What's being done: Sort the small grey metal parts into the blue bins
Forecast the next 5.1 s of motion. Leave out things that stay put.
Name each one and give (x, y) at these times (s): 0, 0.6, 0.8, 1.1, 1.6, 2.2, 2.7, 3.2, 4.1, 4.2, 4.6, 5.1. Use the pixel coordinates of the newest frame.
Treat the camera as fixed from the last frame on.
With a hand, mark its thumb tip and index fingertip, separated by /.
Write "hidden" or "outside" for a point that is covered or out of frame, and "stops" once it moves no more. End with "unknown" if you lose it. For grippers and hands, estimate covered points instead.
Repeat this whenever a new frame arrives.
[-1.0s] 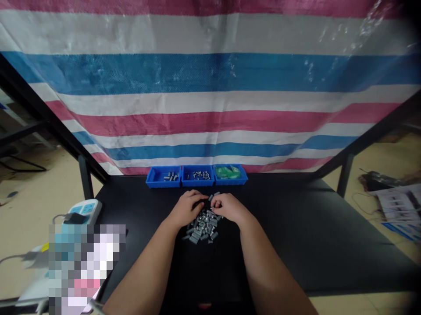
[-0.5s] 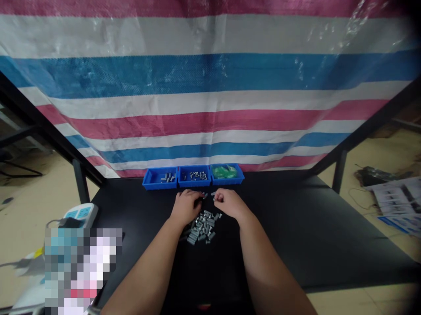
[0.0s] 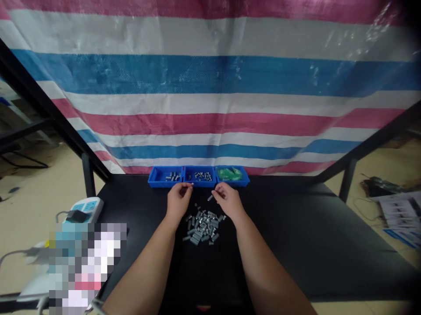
grey metal cylinder: (191, 185) (171, 174) (172, 173) hidden hidden hidden hidden hidden hidden hidden hidden hidden
small grey metal part: (213, 191) (215, 182) hidden hidden hidden hidden hidden hidden hidden hidden hidden hidden
grey metal cylinder: hidden hidden hidden hidden hidden (201, 195) (168, 178) hidden hidden hidden hidden hidden
small grey metal part: hidden hidden hidden hidden (206, 193) (218, 183) (210, 180) hidden hidden hidden hidden hidden
small grey metal part: hidden hidden hidden hidden hidden hidden hidden hidden hidden hidden (201, 194) (207, 187)
left hand: (191, 187)/(191, 185) (178, 181)/(176, 175) (187, 185)/(187, 183) (194, 195)/(199, 194) (197, 193)/(205, 192) (200, 199)/(203, 200) (174, 179)/(172, 179) (188, 187)/(188, 184) (198, 199)/(201, 197) (198, 199)/(202, 196) (200, 201)/(202, 197) (196, 195)/(196, 194)
right hand: (213, 192)/(215, 192) (216, 187)/(213, 182) (219, 191)/(215, 188) (207, 199)/(204, 197) (208, 194)/(206, 195) (218, 186)/(216, 184) (210, 183)/(210, 179) (208, 193)/(205, 192) (221, 189)/(220, 190) (219, 189)/(218, 191) (203, 194)/(201, 195) (208, 185)/(208, 187)

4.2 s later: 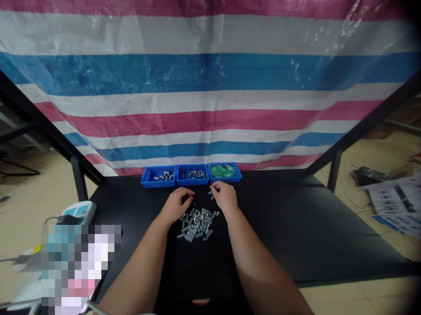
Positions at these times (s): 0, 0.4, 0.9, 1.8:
small grey metal part: hidden (195, 192) (200, 184) hidden
left hand: (192, 197)/(195, 194) (194, 199)/(195, 194) (189, 193)/(190, 192) (184, 187)/(185, 185)
right hand: (212, 186)/(211, 188) (196, 192)/(195, 193) (201, 183)/(201, 185) (207, 192)/(207, 190)

